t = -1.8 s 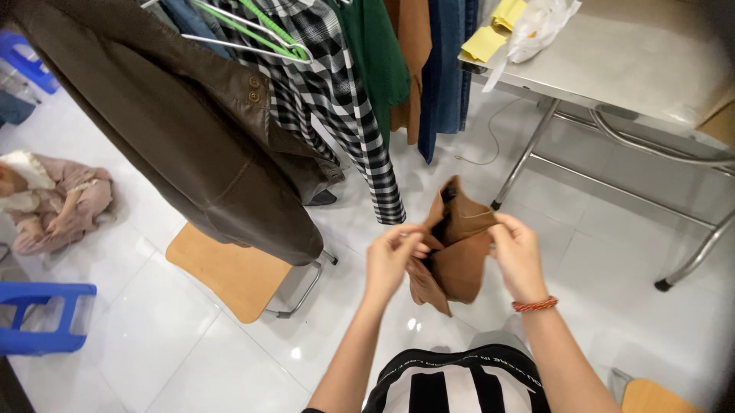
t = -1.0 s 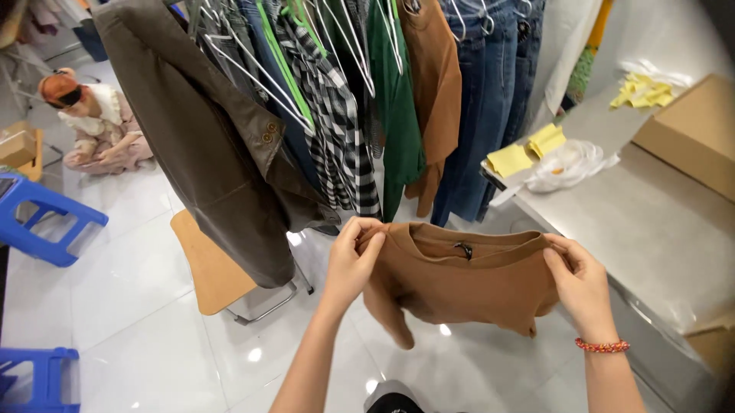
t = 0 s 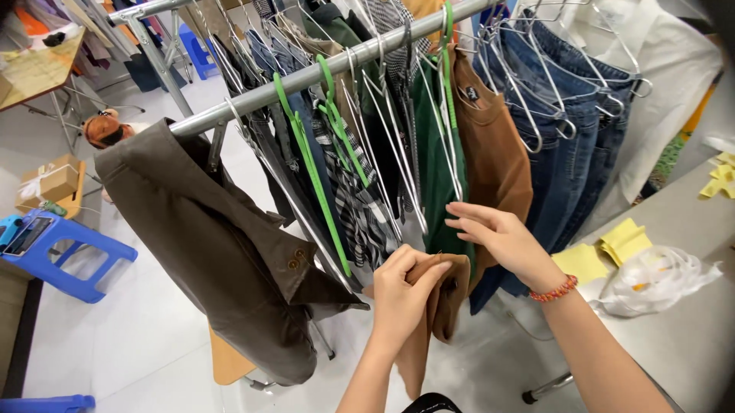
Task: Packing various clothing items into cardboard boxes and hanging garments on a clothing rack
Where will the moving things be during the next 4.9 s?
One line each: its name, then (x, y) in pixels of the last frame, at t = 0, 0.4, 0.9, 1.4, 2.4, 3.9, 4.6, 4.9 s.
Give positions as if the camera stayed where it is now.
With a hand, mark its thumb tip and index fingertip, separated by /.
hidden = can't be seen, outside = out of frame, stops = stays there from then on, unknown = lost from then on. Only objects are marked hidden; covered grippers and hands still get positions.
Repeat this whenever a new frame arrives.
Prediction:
brown long-sleeved top: (439, 301) (441, 279) (439, 292) (426, 297) (436, 287) outside outside outside
silver wire hanger: (396, 149) (396, 149) (396, 149) (396, 149) (409, 132) (671, 394) outside outside
silver wire hanger: (442, 132) (455, 118) (443, 135) stops
left hand: (445, 262)/(440, 272) (443, 245)/(439, 255) (440, 252)/(436, 260) (433, 253)/(426, 254) (438, 246)/(433, 248) outside outside outside
right hand: (462, 219)/(449, 204) (497, 183)/(507, 174) (445, 177)/(440, 177) (399, 183)/(407, 151) (444, 170)/(434, 165) outside outside outside

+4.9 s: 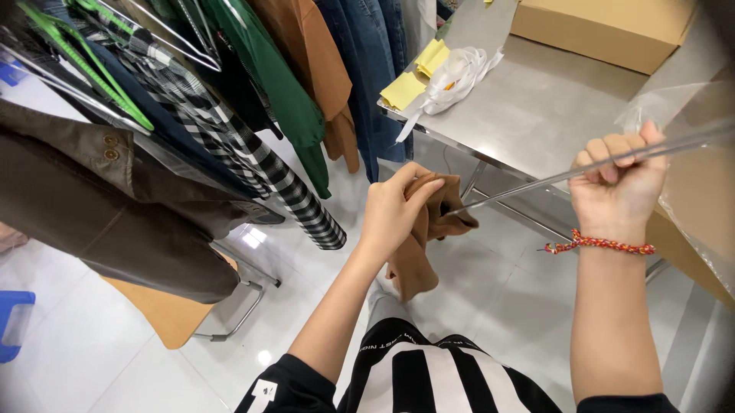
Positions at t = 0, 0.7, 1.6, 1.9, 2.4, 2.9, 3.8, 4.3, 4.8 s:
brown long-sleeved top: (427, 229) (438, 213) (437, 218) (431, 229) (439, 247) (411, 223) (442, 233) (406, 143) (289, 37)
silver wire hanger: (609, 163) (481, 168) (486, 174) (482, 187) (423, 197) (345, 179) (383, 130) (302, 12) outside
left hand: (436, 182)/(431, 190) (373, 146)/(373, 142) (339, 176)/(340, 175) (336, 186)/(333, 181) (391, 196)/(383, 193) (314, 183)/(312, 185) (361, 137)/(359, 135) (279, 97)/(284, 96) (294, 98)/(304, 97)
right hand: (644, 125)/(637, 169) (538, 146)/(520, 176) (562, 139)/(543, 184) (535, 141)/(530, 191) (434, 161)/(439, 193) (509, 201)/(503, 195) (540, 232)/(512, 223) (441, 133)/(422, 127) outside

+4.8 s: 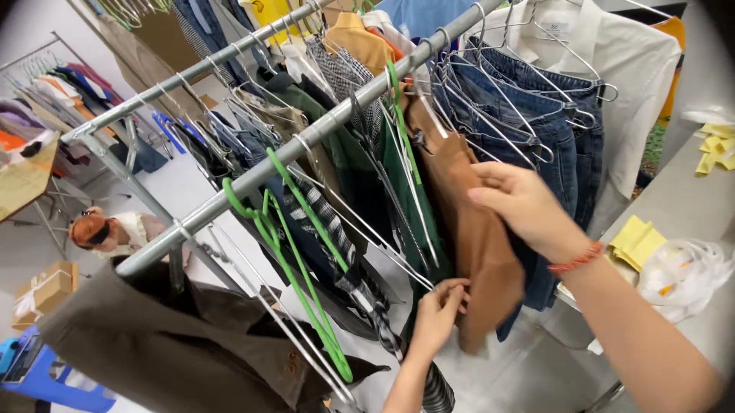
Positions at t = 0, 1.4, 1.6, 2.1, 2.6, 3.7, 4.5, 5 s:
brown long-sleeved top: (477, 235) (533, 297) stops
left hand: (460, 287)/(469, 284) outside outside outside outside outside outside outside
right hand: (470, 196)/(461, 170) outside outside unknown

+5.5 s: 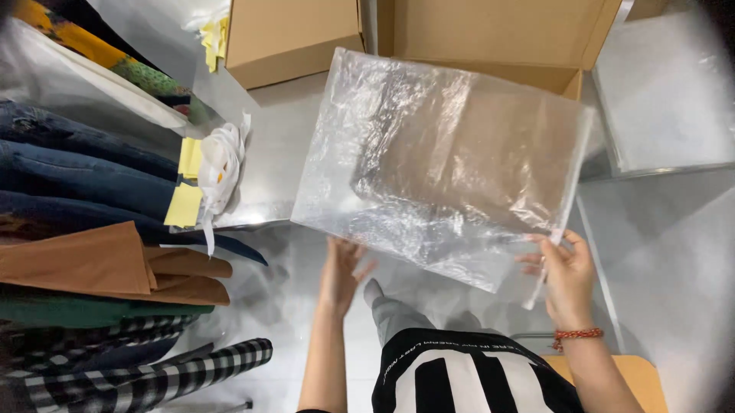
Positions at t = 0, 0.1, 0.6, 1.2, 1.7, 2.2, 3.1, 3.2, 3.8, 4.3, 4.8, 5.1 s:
clear plastic zip bag: (442, 166) (435, 184) (420, 209) (394, 187) (405, 173) (407, 182) (406, 179) (419, 187) (474, 211) (448, 217) (392, 260) (347, 309)
left hand: (328, 235)/(347, 235) (406, 262)/(427, 276) (412, 270)/(420, 298) (393, 263)/(400, 282) (418, 260)/(424, 278) (410, 271)/(421, 293) (335, 292)/(345, 302) (346, 271)/(365, 276) (401, 239)/(402, 234) (385, 281)/(389, 273) (297, 307)/(308, 303) (162, 347)/(205, 324)
right hand: (543, 242)/(555, 232) (522, 247)/(531, 239) (429, 298)/(427, 298) (393, 262)/(406, 292) (422, 256)/(436, 280) (417, 267)/(426, 294) (520, 193)/(523, 212) (541, 189)/(539, 206) (609, 286)/(601, 274) (562, 215)/(558, 229) (539, 238)/(529, 253) (528, 279)/(516, 268)

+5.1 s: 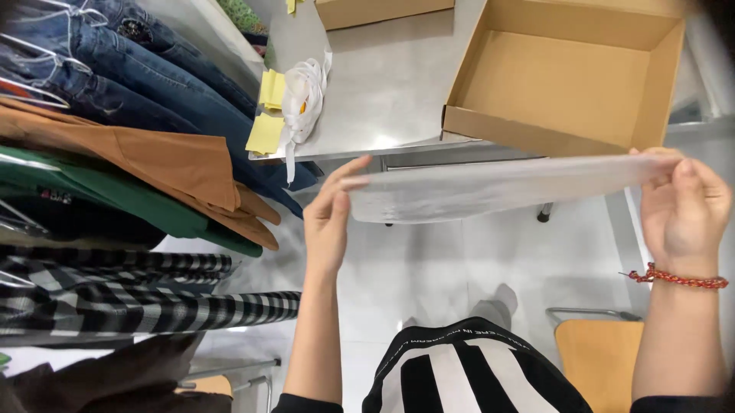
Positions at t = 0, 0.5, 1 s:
clear plastic zip bag: (500, 187) (444, 227) (448, 214)
left hand: (344, 192)/(371, 184) (322, 225)/(345, 213) (347, 227)/(373, 227)
right hand: (683, 167)/(659, 165) (542, 208)/(564, 171) (572, 214)/(569, 198)

